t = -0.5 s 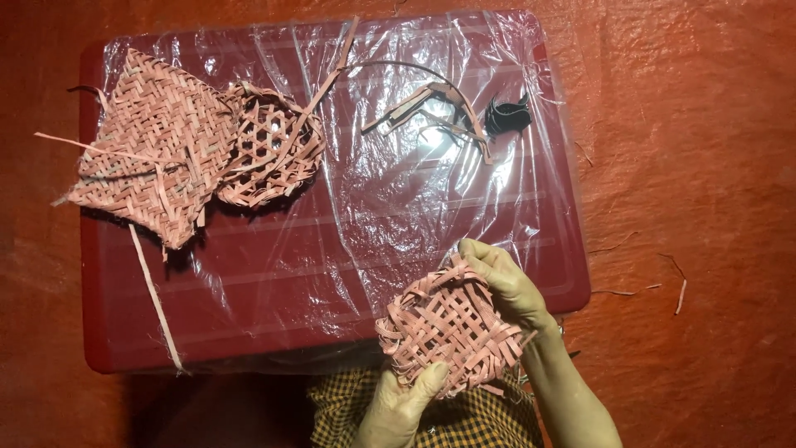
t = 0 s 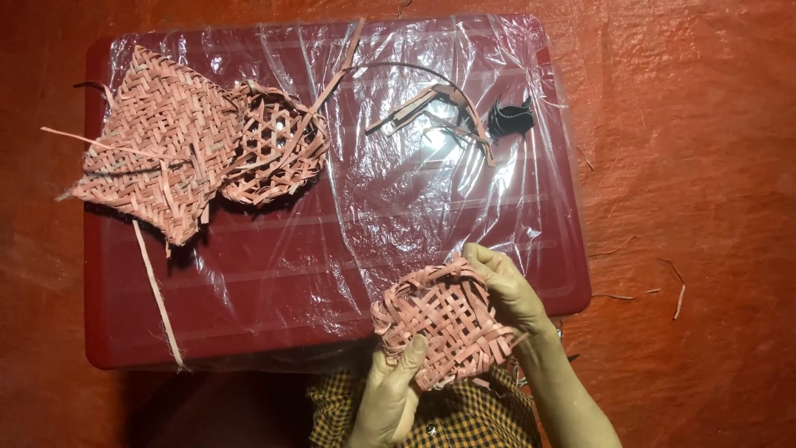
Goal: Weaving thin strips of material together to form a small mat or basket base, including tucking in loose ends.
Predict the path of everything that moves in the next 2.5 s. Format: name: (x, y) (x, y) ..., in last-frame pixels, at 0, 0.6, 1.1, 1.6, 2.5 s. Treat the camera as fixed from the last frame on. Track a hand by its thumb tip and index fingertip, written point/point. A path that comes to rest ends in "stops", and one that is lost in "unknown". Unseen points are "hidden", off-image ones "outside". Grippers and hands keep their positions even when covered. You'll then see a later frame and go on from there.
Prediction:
small square pink woven basket: (443, 325) (437, 329) (432, 322) (432, 269) (418, 273)
left hand: (421, 341)/(392, 336) (394, 335)/(395, 318) (387, 322)/(394, 304) (337, 286)/(361, 252) (376, 259)/(384, 257)
right hand: (467, 261)/(468, 270) (467, 286)/(453, 275) (496, 285)/(473, 251) (468, 263)/(471, 256) (457, 297)/(447, 285)

